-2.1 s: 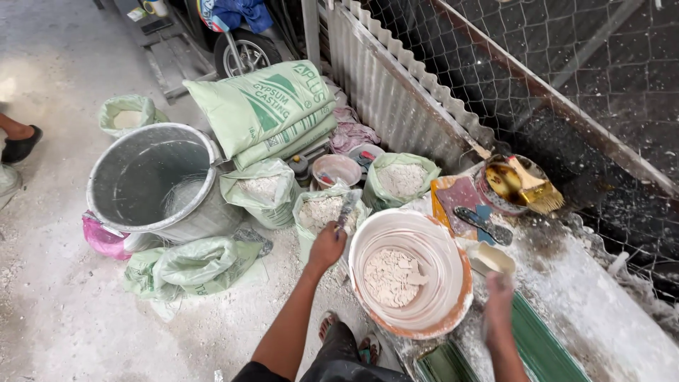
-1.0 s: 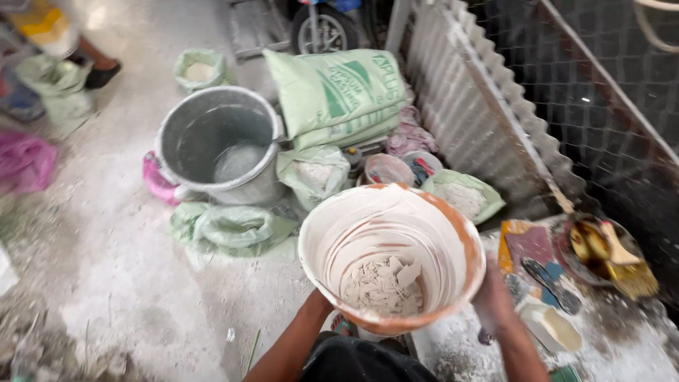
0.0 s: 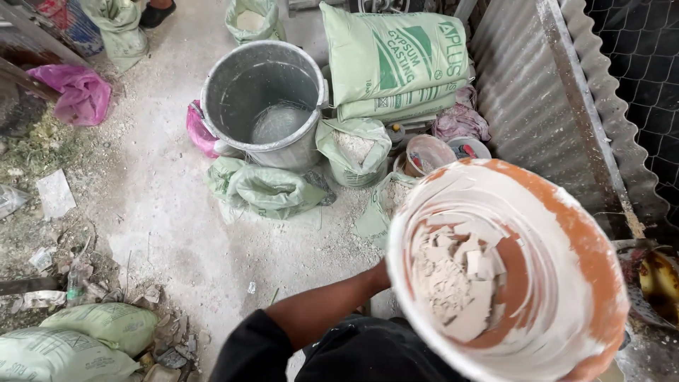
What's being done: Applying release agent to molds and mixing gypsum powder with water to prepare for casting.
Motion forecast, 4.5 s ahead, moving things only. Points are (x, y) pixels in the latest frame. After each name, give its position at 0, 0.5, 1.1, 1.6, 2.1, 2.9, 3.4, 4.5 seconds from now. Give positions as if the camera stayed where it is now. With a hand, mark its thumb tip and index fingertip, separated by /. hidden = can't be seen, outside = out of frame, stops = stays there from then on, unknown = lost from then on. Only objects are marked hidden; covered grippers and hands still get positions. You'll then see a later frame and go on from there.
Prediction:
orange plastic basin: (505, 272) (494, 291) (478, 270) (478, 266) (476, 273) (475, 267) (464, 260) (473, 269)
left hand: (417, 224)/(435, 215) (448, 227)/(454, 227) (442, 266)/(440, 236) (462, 210)/(442, 180) (482, 246)/(472, 220) (429, 243)/(408, 224) (458, 219)/(442, 197) (431, 206)/(417, 193)
right hand: (504, 248)/(435, 201) (565, 300)/(543, 280) (517, 256)/(528, 233) (532, 261)/(564, 245) (499, 294)/(528, 279) (516, 280)/(544, 265) (503, 277)/(520, 252) (516, 289)/(528, 272)

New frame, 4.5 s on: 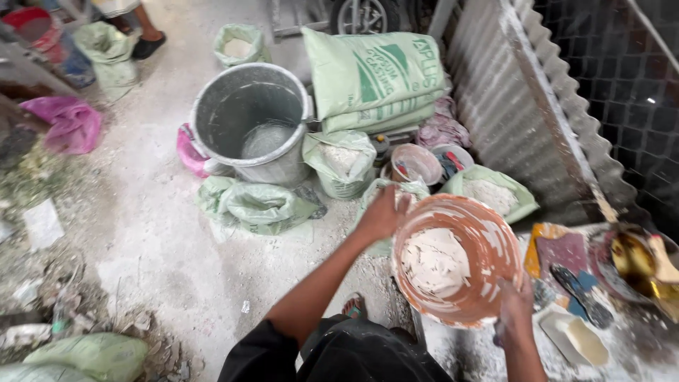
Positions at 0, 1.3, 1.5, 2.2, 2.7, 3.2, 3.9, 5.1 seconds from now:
orange plastic basin: (456, 260) (450, 274) (457, 277) (466, 278) (458, 282) (467, 282) (450, 279) (470, 249)
putty knife with purple and yellow handle: (534, 302) (534, 302) (533, 303) (503, 289) (485, 314) (457, 305) (450, 250) (485, 204)
left hand: (410, 201)/(397, 191) (397, 269)/(381, 235) (408, 271)/(400, 242) (490, 304)/(486, 283) (450, 304)/(443, 297) (473, 289)/(475, 290) (467, 257)/(480, 255) (447, 208)/(454, 207)
right hand: (500, 277)/(510, 260) (515, 303)/(520, 291) (490, 339)/(509, 325) (464, 339)/(480, 316) (521, 284)/(522, 269) (536, 269)/(522, 258) (512, 253)/(494, 247) (506, 222)/(506, 220)

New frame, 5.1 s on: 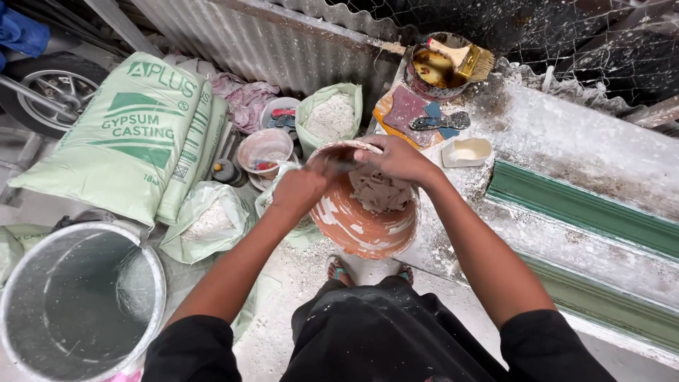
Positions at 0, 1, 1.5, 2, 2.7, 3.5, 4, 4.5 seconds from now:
orange plastic basin: (363, 199) (360, 195) (362, 194) (363, 191) (375, 195) (373, 203) stops
putty knife with purple and yellow handle: (332, 167) (316, 188) (321, 172) (340, 225) (342, 229) (406, 248) (390, 274) (415, 249)
left hand: (318, 183)/(320, 176) (307, 188)/(317, 181) (312, 187)/(322, 172) (332, 223)/(342, 215) (335, 228)/(333, 225) (417, 236)/(404, 239) (411, 251)/(403, 252) (410, 226)/(407, 234)
right hand: (358, 153)/(356, 146) (353, 141)/(354, 144) (352, 140)/(354, 144) (362, 139)/(359, 143) (387, 141)/(382, 146) (389, 161)/(382, 161) (405, 158)/(393, 153) (402, 161)/(392, 160)

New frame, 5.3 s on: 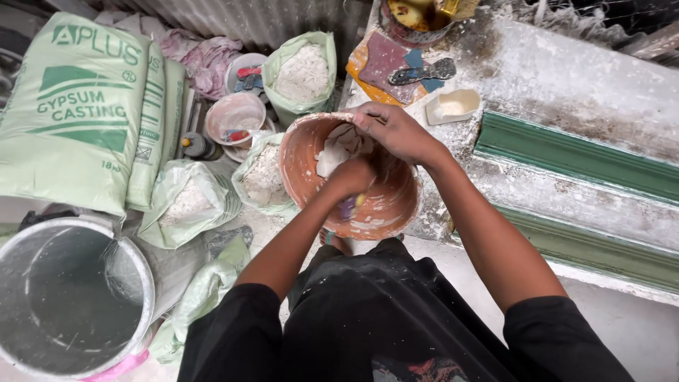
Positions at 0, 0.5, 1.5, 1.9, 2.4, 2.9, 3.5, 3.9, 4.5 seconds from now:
orange plastic basin: (350, 176) (345, 184) (337, 176) (333, 181) (335, 189) (335, 194) (343, 190) stops
putty knife with purple and yellow handle: (354, 197) (336, 198) (299, 171) (299, 174) (299, 178) hidden hidden hidden hidden
left hand: (369, 186)/(367, 186) (371, 168)/(373, 159) (342, 160)/(338, 164) (341, 174)/(339, 174) (344, 166)/(334, 164) (339, 168)/(337, 167) (366, 175)/(361, 173) (368, 187)/(367, 188) (363, 195)/(362, 196)
right hand: (354, 125)/(351, 129) (330, 129)/(328, 136) (326, 121)/(329, 124) (326, 123)/(329, 126) (330, 131)/(332, 133) (349, 144)/(351, 145) (362, 137)/(361, 141) (359, 138)/(359, 144) (354, 137)/(359, 145)

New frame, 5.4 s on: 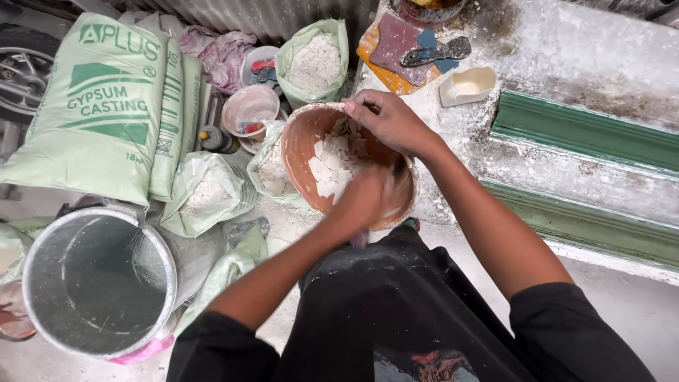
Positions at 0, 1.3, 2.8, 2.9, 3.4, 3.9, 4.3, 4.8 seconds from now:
orange plastic basin: (348, 167) (354, 156) (387, 150) (386, 157) (378, 162) (381, 162) (382, 171) (376, 173)
putty knife with purple and yellow handle: (373, 210) (369, 230) (395, 177) (379, 173) (380, 177) (400, 146) (416, 174) (415, 191)
left hand: (373, 183)/(371, 186) (369, 219)/(363, 222) (406, 163)/(404, 160) (401, 158)/(399, 154) (398, 159)/(394, 155) (398, 131)/(400, 134) (408, 150)/(407, 157) (413, 171)/(408, 182)
right hand: (346, 106)/(354, 117) (379, 97)/(378, 104) (450, 112)/(436, 102) (446, 115)/(431, 104) (427, 121)/(409, 109) (438, 121)/(418, 111) (444, 141)/(424, 123) (429, 140)/(410, 122)

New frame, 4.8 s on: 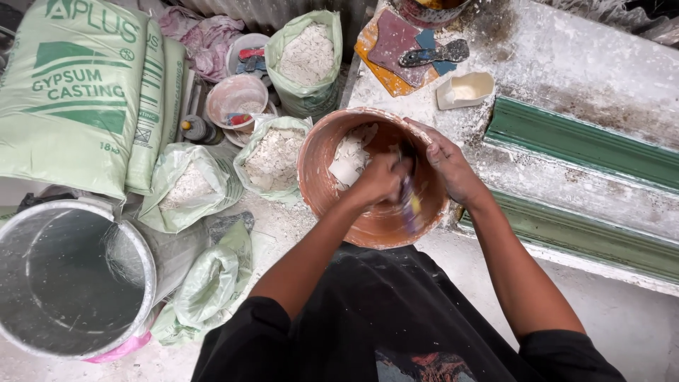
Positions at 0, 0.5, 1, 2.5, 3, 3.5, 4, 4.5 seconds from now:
orange plastic basin: (373, 178) (374, 176) (331, 116) (375, 92) (431, 155) (440, 171) (430, 159) (422, 158)
putty knife with purple and yellow handle: (408, 194) (390, 234) hidden (282, 195) (327, 132) (427, 42) (439, 35) (439, 35)
left hand: (407, 174)/(402, 185) (406, 204)/(399, 209) (350, 178)/(350, 171) (291, 207)/(288, 211) (326, 129)/(324, 124) (401, 46)/(413, 29) outside outside
right hand: (430, 148)/(408, 126) (422, 149)/(411, 122) (375, 161)/(339, 146) (446, 104)/(446, 49) (490, 141)/(493, 104) (494, 156)/(491, 135) (473, 131)/(467, 112) (466, 128)/(460, 112)

